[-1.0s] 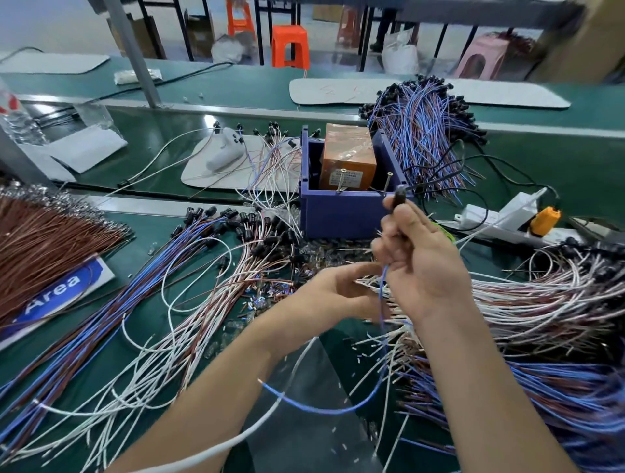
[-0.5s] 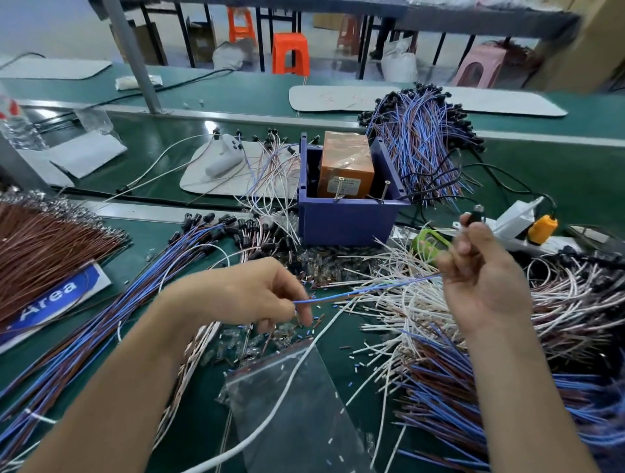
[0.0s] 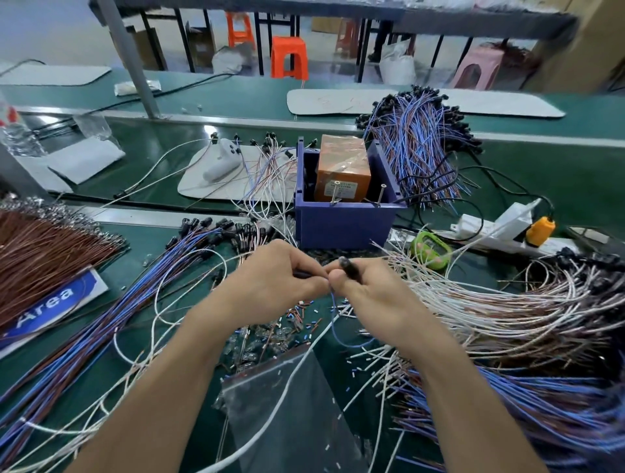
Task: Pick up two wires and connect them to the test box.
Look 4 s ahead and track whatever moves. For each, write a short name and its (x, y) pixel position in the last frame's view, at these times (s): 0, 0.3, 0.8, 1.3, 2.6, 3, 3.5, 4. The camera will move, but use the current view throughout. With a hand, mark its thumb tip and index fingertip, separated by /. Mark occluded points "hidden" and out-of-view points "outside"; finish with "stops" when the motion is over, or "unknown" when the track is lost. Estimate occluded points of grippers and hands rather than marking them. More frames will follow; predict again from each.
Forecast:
black bulb socket with blue and brown wires: (335, 310) (327, 278) (350, 281) (340, 315) (345, 313) (343, 339) (514, 386) hidden
left hand: (329, 282)/(331, 292) (312, 259)/(306, 243) (335, 255)/(340, 254) (313, 227)/(316, 221) (326, 223)/(330, 226) (349, 239)/(355, 244) (449, 301)/(450, 319) (477, 355)/(418, 349)
right hand: (330, 269)/(318, 283) (333, 271)/(327, 293) (353, 253)/(339, 268) (398, 237)/(382, 247) (384, 235)/(370, 242) (385, 255)/(375, 266) (592, 312)/(571, 338) outside

